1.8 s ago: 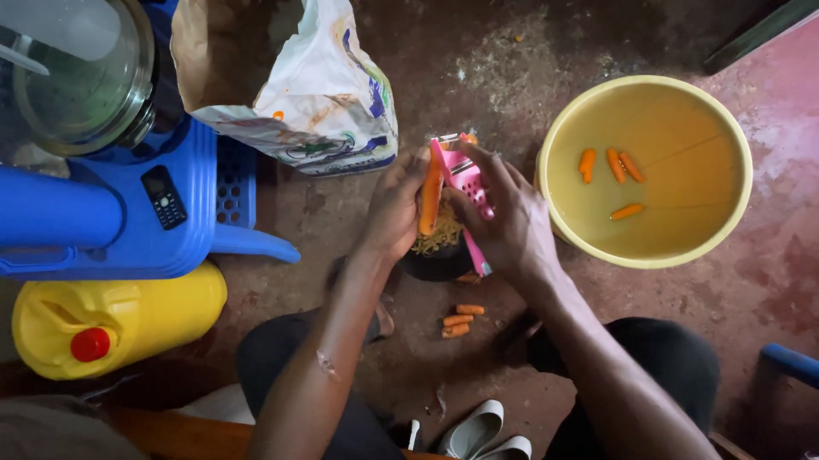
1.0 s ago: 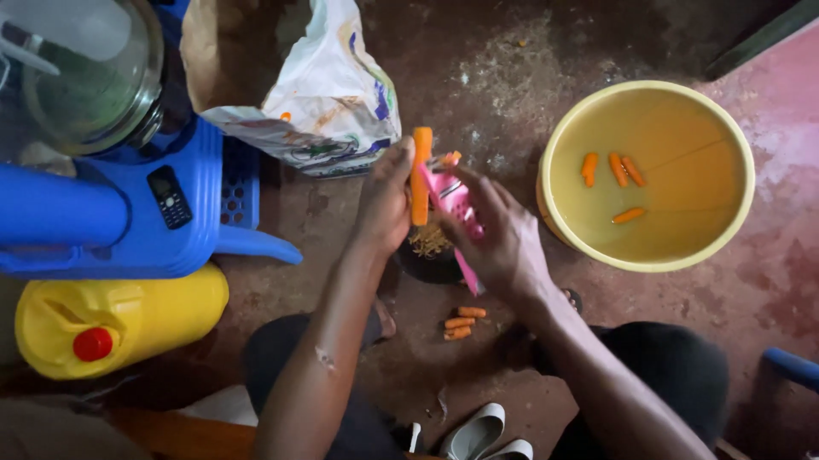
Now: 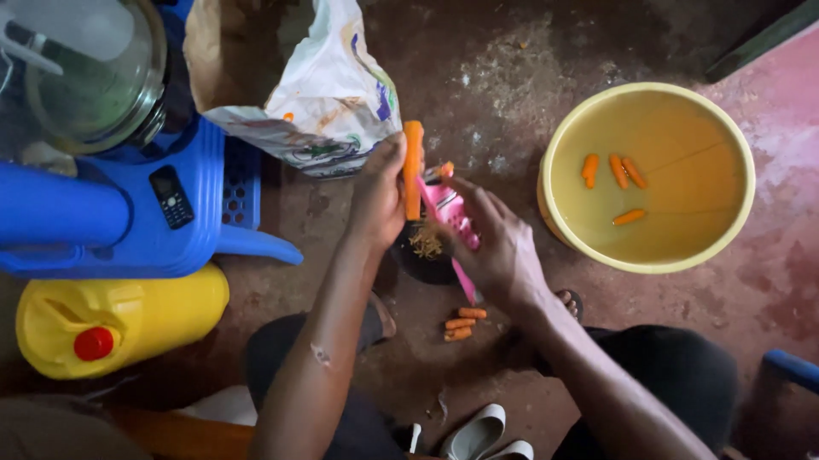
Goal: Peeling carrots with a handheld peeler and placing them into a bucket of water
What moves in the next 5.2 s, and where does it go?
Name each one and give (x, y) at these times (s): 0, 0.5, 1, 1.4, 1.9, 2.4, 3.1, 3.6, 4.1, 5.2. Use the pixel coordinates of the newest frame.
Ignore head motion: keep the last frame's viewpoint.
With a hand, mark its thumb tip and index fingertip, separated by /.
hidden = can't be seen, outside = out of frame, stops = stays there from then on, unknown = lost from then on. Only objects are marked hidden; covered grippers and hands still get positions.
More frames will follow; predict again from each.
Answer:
pink handheld peeler: (450, 227) (465, 196) (447, 245) (474, 193) (424, 256) (475, 194) (476, 191) (447, 229) (462, 216) (445, 228)
long slender carrot: (412, 170) (436, 194) (402, 151) (434, 195) (382, 152) (437, 189) (437, 191) (414, 168) (420, 169) (402, 158)
left hand: (401, 138)/(416, 136) (434, 152)/(439, 158) (384, 120)/(406, 117) (437, 154)/(445, 157) (365, 120)/(382, 117) (430, 155)/(444, 155) (440, 156)/(446, 158) (401, 132)/(415, 138) (407, 138)/(427, 128) (385, 124)/(409, 118)
right hand: (432, 226)/(444, 173) (444, 196)/(465, 151) (427, 253)/(438, 197) (451, 193)/(471, 140) (404, 260)/(413, 217) (450, 199)/(468, 143) (454, 192)/(476, 141) (421, 227)/(433, 185) (439, 218)/(450, 163) (422, 237)/(433, 180)

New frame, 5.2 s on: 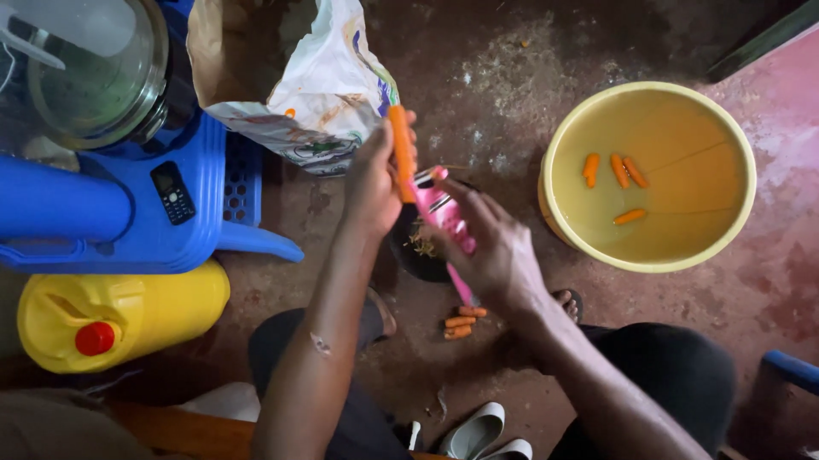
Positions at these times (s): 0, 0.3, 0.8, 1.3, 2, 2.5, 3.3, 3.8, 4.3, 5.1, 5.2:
pink handheld peeler: (445, 225) (480, 190) (469, 197) (453, 217) (438, 237) (457, 200) (439, 220) (440, 241) (440, 229) (451, 191) (455, 191)
long slender carrot: (402, 155) (435, 182) (437, 180) (411, 157) (403, 149) (418, 162) (401, 155) (372, 143) (395, 154) (516, 266) (563, 261)
left hand: (385, 121)/(410, 115) (434, 150)/(447, 149) (432, 147)/(440, 150) (393, 125)/(417, 117) (390, 123)/(409, 121) (407, 131)/(417, 125) (395, 122)/(387, 120) (362, 107)/(348, 110) (405, 120)/(383, 117) (531, 250)/(518, 237) (584, 246)/(565, 233)
right hand: (422, 234)/(433, 176) (454, 193)/(473, 141) (444, 194)/(460, 152) (429, 223)/(443, 166) (414, 238)/(428, 191) (431, 204)/(448, 148) (419, 228)/(429, 173) (424, 249)/(433, 201) (427, 239)/(439, 196) (450, 211)/(456, 176) (454, 207)/(459, 177)

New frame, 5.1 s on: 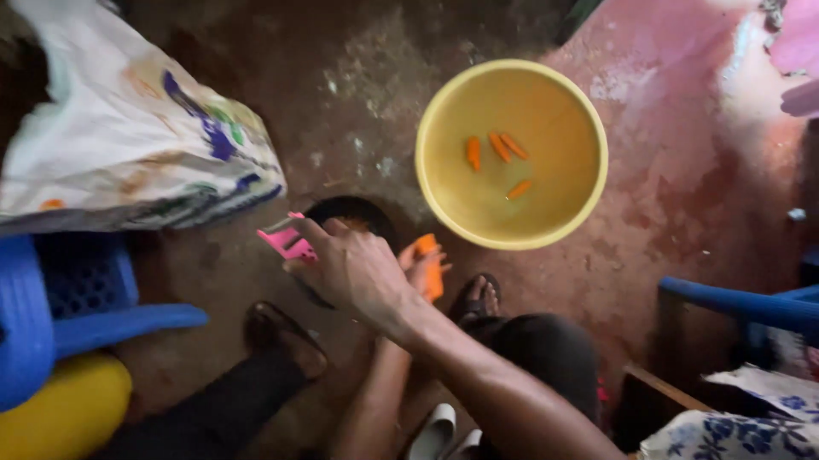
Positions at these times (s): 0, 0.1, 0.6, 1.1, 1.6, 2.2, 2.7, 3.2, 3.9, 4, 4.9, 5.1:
pink handheld peeler: (289, 241) (293, 240) (330, 230) (344, 235) (336, 228) (297, 268) (304, 253) (307, 251) (286, 293) (285, 306) (277, 302) (281, 288)
long slender carrot: (431, 267) (472, 251) (501, 179) stops
short thick carrot: (384, 339) (387, 337) (397, 330) (423, 327) (351, 280) (263, 218) (278, 230) (278, 225) (249, 212) (228, 211) (220, 214) (228, 216)
left hand: (437, 252)/(423, 241) (481, 236)/(464, 225) (392, 332)/(399, 333) (426, 330)/(412, 304) (350, 275)/(359, 272) (245, 195)/(266, 191) (266, 200)/(279, 197) (256, 189)/(273, 205) (212, 183)/(249, 187) (200, 191)/(226, 188) (186, 186)/(232, 186) (198, 190)/(233, 181)
right hand: (289, 266)/(295, 221) (292, 261)/(299, 221) (321, 237)/(316, 206) (330, 245)/(333, 210) (327, 240)/(334, 192) (271, 277)/(268, 217) (286, 262)/(281, 207) (289, 261)/(284, 205) (266, 302)/(265, 258) (264, 315)/(259, 272) (252, 310)/(253, 263) (262, 296)/(257, 244)

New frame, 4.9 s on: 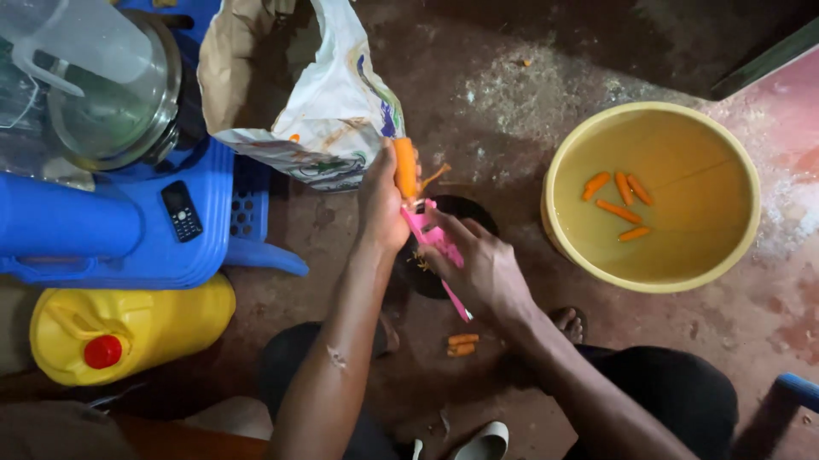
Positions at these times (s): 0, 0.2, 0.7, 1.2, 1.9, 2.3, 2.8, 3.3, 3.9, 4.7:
pink handheld peeler: (439, 247) (451, 234) (454, 221) (460, 221) (441, 235) (466, 208) (447, 236) (454, 225) (463, 215) (461, 211)
short thick carrot: (406, 167) (407, 171) (424, 177) (420, 188) (394, 169) (428, 190) (412, 174) (425, 179) (429, 183) (429, 191)
left hand: (386, 140)/(412, 149) (389, 146)/(410, 146) (417, 145)/(433, 147) (413, 162)/(425, 169) (376, 142)/(394, 151) (429, 158)/(440, 167) (396, 150)/(417, 149) (417, 151)/(438, 159) (441, 178)/(456, 172) (431, 164)/(438, 159)
right hand: (419, 247)/(426, 211) (436, 236)/(442, 195) (435, 224)/(443, 184) (440, 223)/(447, 179) (425, 239)/(433, 198) (444, 211)/(456, 166) (430, 240)/(440, 198) (449, 232)/(444, 193) (452, 231)/(459, 177) (440, 211)/(453, 170)

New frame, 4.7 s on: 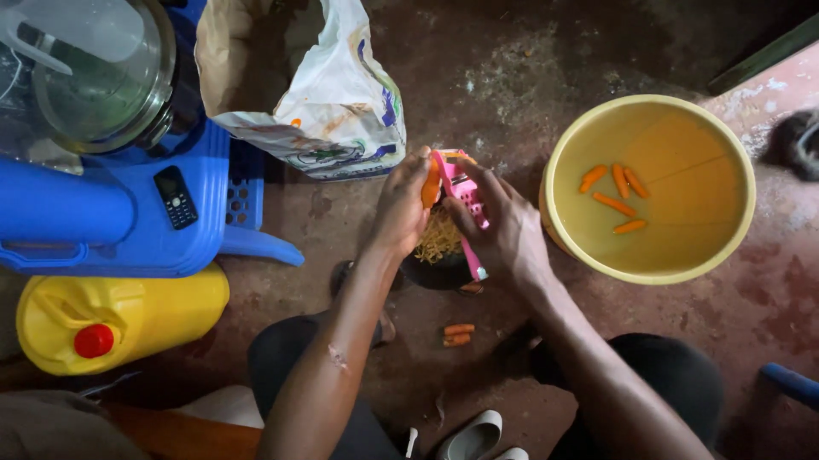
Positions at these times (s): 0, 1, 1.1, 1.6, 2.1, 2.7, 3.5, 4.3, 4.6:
pink handheld peeler: (465, 202) (450, 219) (432, 237) (465, 196) (436, 240) (454, 213) (462, 210) (463, 213) (442, 238)
short thick carrot: (431, 181) (424, 164) (408, 158) (429, 179) (401, 156) (426, 172) (429, 177) (430, 174) (403, 167)
left hand: (434, 153)/(441, 148) (410, 140)/(429, 148) (395, 133)/(413, 133) (427, 149)/(440, 151) (385, 129)/(406, 129) (420, 145)/(434, 146) (426, 149)/(434, 152) (432, 138)/(444, 143) (392, 140)/(416, 142)
right hand: (443, 202)/(457, 160) (426, 216)/(440, 182) (415, 239)/(425, 202) (445, 198)/(460, 153) (419, 246)/(427, 203) (434, 212)/(442, 177) (446, 210)/(454, 166) (449, 213)/(458, 172) (424, 244)/(433, 203)

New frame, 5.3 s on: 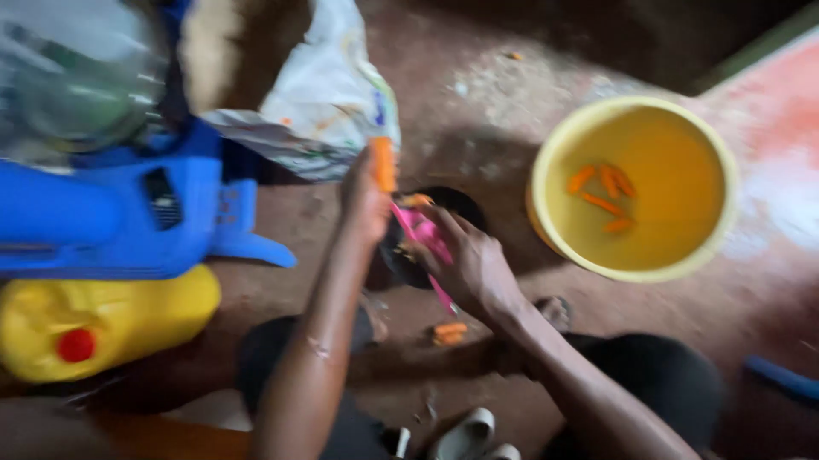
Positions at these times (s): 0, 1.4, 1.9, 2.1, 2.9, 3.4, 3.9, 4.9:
pink handheld peeler: (424, 240) (461, 218) (461, 215) (481, 202) (452, 213) (460, 210) (418, 261) (418, 261)
short thick carrot: (383, 165) (619, 201) stops
medium carrot: (449, 330) hidden (481, 324) (502, 337) (407, 196) (418, 203) (374, 173) (377, 171)
left hand: (370, 147)/(384, 148) (461, 301)/(459, 290) (491, 332)/(481, 325) (516, 335)/(510, 323) (410, 164)/(423, 169) (424, 173)/(433, 176) (364, 144)/(384, 136) (368, 145)/(387, 139)
right hand: (411, 248)/(419, 208) (454, 225)/(452, 189) (449, 221)/(453, 190) (467, 205)/(476, 172) (435, 220)/(447, 173) (443, 214)/(459, 168) (399, 265)/(403, 225) (403, 270)/(405, 228)

